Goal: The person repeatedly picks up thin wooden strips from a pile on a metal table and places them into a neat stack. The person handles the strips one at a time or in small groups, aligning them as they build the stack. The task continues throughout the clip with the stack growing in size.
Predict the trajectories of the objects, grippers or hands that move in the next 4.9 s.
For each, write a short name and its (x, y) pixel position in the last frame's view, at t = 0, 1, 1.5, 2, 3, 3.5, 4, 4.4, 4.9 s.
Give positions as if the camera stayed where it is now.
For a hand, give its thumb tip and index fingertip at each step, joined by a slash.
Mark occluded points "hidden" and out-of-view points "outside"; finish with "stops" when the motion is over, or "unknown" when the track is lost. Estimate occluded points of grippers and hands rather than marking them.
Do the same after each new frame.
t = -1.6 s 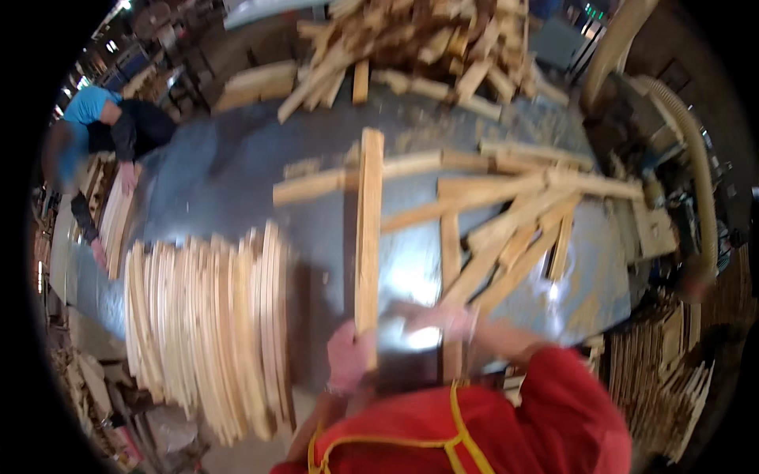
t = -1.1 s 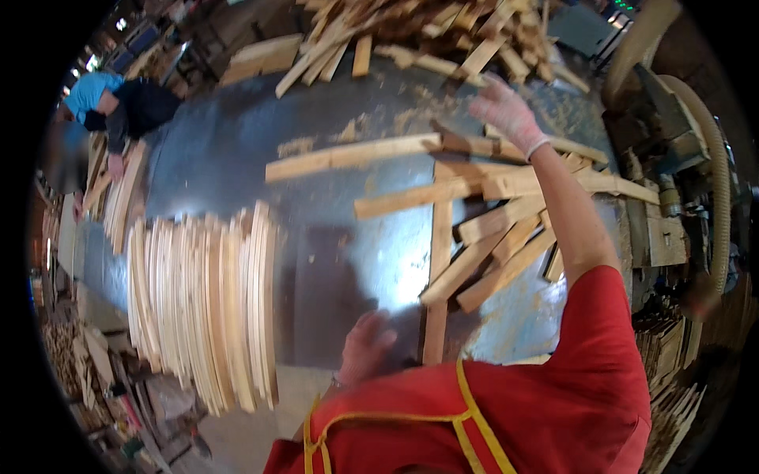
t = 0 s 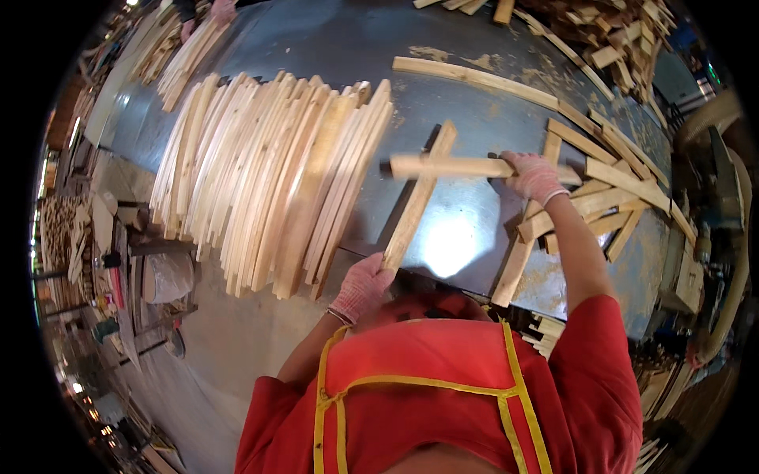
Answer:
light wooden strip: (419, 199) (322, 186) hidden hidden hidden hidden hidden hidden hidden
light wooden strip: (474, 167) (388, 198) (355, 197) hidden hidden hidden hidden hidden hidden
light wooden strip: hidden hidden hidden (518, 181) (465, 161) (382, 179) (372, 170) (382, 168) hidden
tan wooden strip: hidden hidden hidden hidden hidden (435, 186) (381, 172) (392, 178) hidden
wide wooden strip: hidden hidden hidden hidden (540, 181) (540, 181) (540, 181) (541, 190) (464, 202)
long wooden strip: hidden hidden hidden hidden hidden (543, 208) (543, 208) (536, 236) (476, 194)
left hand: (389, 270)/(387, 264) (319, 249)/(294, 218) (293, 235)/(274, 223) (284, 243)/(266, 220) (462, 247)/(455, 222) (351, 262)/(343, 237) (375, 239)/(355, 212) (364, 237)/(364, 214) (297, 237)/(288, 207)
right hand: (508, 177)/(507, 150) (375, 208)/(381, 202) (302, 217)/(320, 206) (518, 189)/(509, 171) (454, 259)/(450, 244) (422, 196)/(448, 165) (390, 215)/(391, 192) (533, 180)/(560, 165) (464, 194)/(490, 163)

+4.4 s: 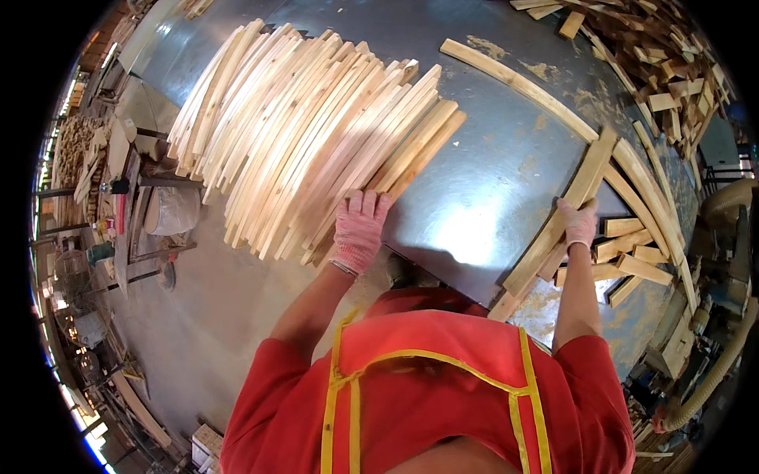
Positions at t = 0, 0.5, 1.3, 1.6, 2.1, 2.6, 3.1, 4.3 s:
wide wooden strip: (565, 213) (485, 206) (397, 146) (366, 141) (359, 140) (375, 139) hidden hidden
long wooden strip: (548, 258) (499, 201) (498, 227) (464, 204) (413, 198) (406, 195) (364, 168) hidden
left hand: (376, 217)/(381, 194) (307, 204)/(304, 172) (369, 225)/(356, 207) (335, 207)/(325, 195) (335, 215)/(326, 206) (350, 225)/(339, 212) (317, 211)/(305, 184) (265, 137)/(251, 114)
right hand: (559, 201)/(589, 193) (486, 197)/(520, 173) (481, 206)/(505, 179) (457, 173)/(478, 156) (428, 156)/(436, 153) (416, 165)/(421, 170) (359, 166)/(380, 151) (384, 248)/(383, 239)

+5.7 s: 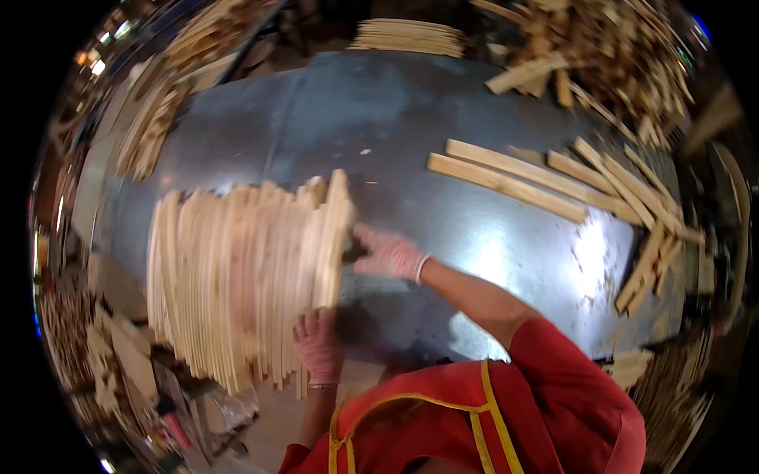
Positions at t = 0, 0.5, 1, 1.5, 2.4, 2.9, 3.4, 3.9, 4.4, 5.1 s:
long pale wooden strip: (506, 186) (478, 188) (430, 228) (388, 256) hidden hidden hidden hidden hidden hidden
long pale wooden strip: (536, 175) (536, 175) (509, 199) (396, 260) hidden hidden hidden hidden hidden hidden
long tan wooden strip: hidden hidden hidden hidden (575, 198) (503, 214) (438, 236) (384, 294) (379, 282) (355, 288)
wide tan wooden strip: hidden hidden hidden hidden (595, 225) (519, 234) (425, 260) (416, 238) (395, 270) (373, 273)
left hand: (335, 331)/(331, 310) (453, 329)/(445, 299) (437, 298)/(420, 275) (391, 335)/(377, 322) (459, 334)/(459, 303) (511, 302)/(494, 281) (450, 344)/(407, 309) (399, 340)/(378, 313) (399, 361)/(370, 344) (364, 360)/(350, 343)
right hand: (366, 263)/(368, 234) (520, 224)/(516, 200) (521, 217)/(521, 195) (389, 303)/(394, 293) (598, 269)/(615, 239) (527, 274)/(547, 240) (427, 296)/(427, 280) (415, 295)/(424, 258) (382, 297)/(388, 275) (375, 284)/(374, 268)

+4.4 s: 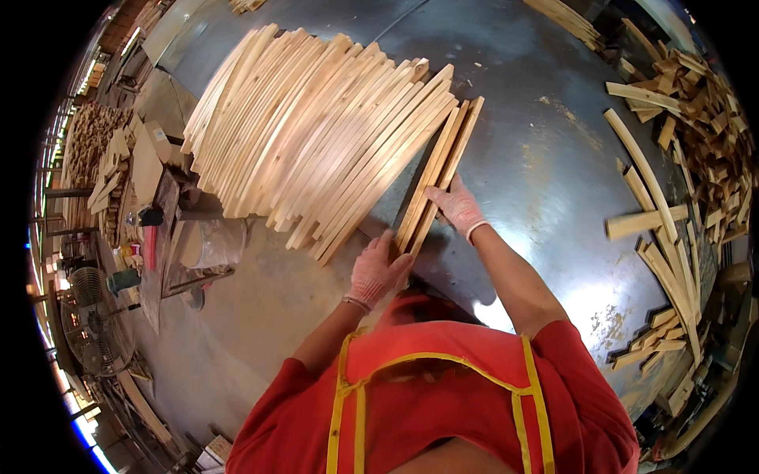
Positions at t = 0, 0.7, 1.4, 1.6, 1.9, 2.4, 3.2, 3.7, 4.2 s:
long tan wooden strip: (429, 178) (406, 168) hidden hidden hidden hidden hidden hidden hidden
wide tan wooden strip: (446, 180) (427, 170) (431, 184) (413, 186) (416, 187) (426, 177) hidden hidden hidden
pair of wooden strips: hidden hidden (525, 87) (525, 87) (517, 110) (513, 183) (419, 179) (409, 187) hidden
short wooden strip: hidden hidden hidden hidden hidden (578, 268) (578, 268) (581, 266) (491, 196)
left hand: (408, 260)/(390, 230) (376, 239)/(373, 215) (385, 190)/(379, 188) (312, 145)/(306, 143) (269, 158)/(263, 140) (377, 236)/(386, 214) (418, 238)/(405, 200) (333, 212)/(328, 174) (369, 251)/(376, 230)
right hand: (427, 189)/(441, 176) (426, 175)/(432, 163) (448, 143)/(459, 124) (433, 165)/(435, 139) (528, 152)/(546, 116) (508, 210)/(520, 192) (406, 235)/(418, 202) (567, 250)/(598, 258) (494, 210)/(511, 193)

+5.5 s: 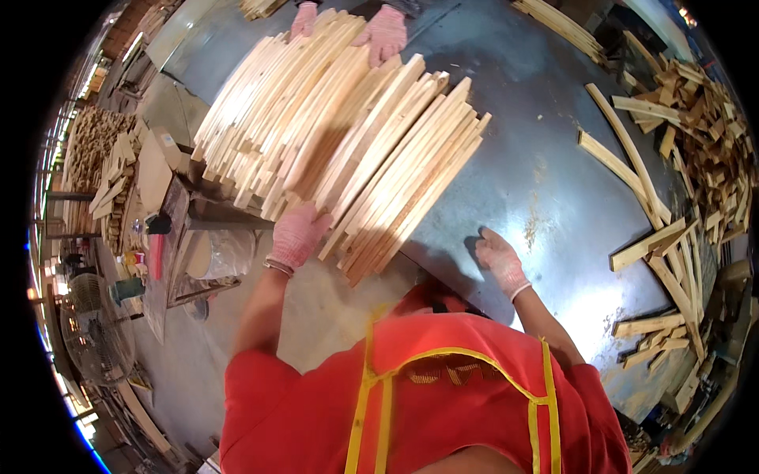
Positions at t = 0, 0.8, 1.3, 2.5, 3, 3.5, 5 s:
knotty wooden strip: hidden (616, 241) (616, 241) (616, 241) (616, 241) (580, 193) hidden
left hand: (331, 214)/(317, 214) (372, 206)/(359, 183) (407, 182)/(396, 169) (406, 180)/(391, 164) (359, 187)/(341, 153) (560, 255)/(556, 229) (542, 306)/(557, 271)
right hand: (476, 245)/(478, 228) (483, 112)/(493, 105) (442, 202)/(443, 183) (458, 164)/(456, 162) (564, 222)/(586, 202) (589, 193)/(583, 182) (647, 224)/(662, 204)

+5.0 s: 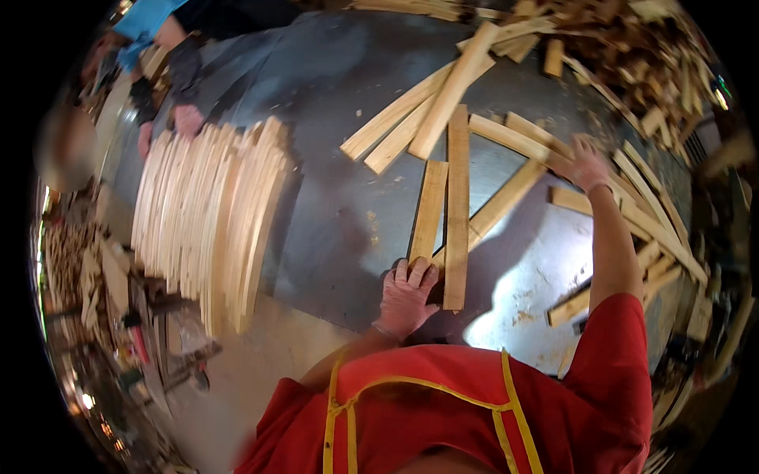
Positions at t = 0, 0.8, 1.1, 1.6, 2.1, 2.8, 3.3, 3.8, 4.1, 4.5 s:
tan wooden strip: (426, 223) (302, 241) (312, 239) hidden hidden hidden hidden hidden hidden hidden
light wooden strip: (457, 207) (379, 241) (323, 232) hidden hidden hidden hidden hidden hidden hidden
long tan wooden strip: hidden (407, 198) (407, 198) (382, 223) (286, 216) (274, 211) hidden hidden hidden hidden
pale wooden strip: (454, 89) (454, 89) (454, 89) (454, 89) (454, 89) (464, 170) (463, 174) (322, 233) (274, 242) (271, 224)
pair of pale wooden strips: (406, 113) (406, 113) (406, 113) (406, 113) (406, 113) (426, 191) (398, 189) stops
left hand: (433, 307)/(431, 267) (306, 267)/(301, 250) (323, 265)/(313, 260) (231, 279)/(213, 258) (291, 274)/(278, 257) (271, 267)/(265, 245) (258, 280)/(252, 254) (208, 260)/(198, 238) (211, 260)/(204, 240) (195, 265)/(183, 242)
right hand: (556, 165)/(571, 133) (360, 274)/(372, 263) (334, 276)/(343, 248) (376, 224)/(403, 203) (308, 193)/(306, 175) (449, 188)/(466, 166) (452, 191)/(479, 177) (320, 254)/(335, 225) (267, 243)/(287, 235) (233, 245)/(245, 243)

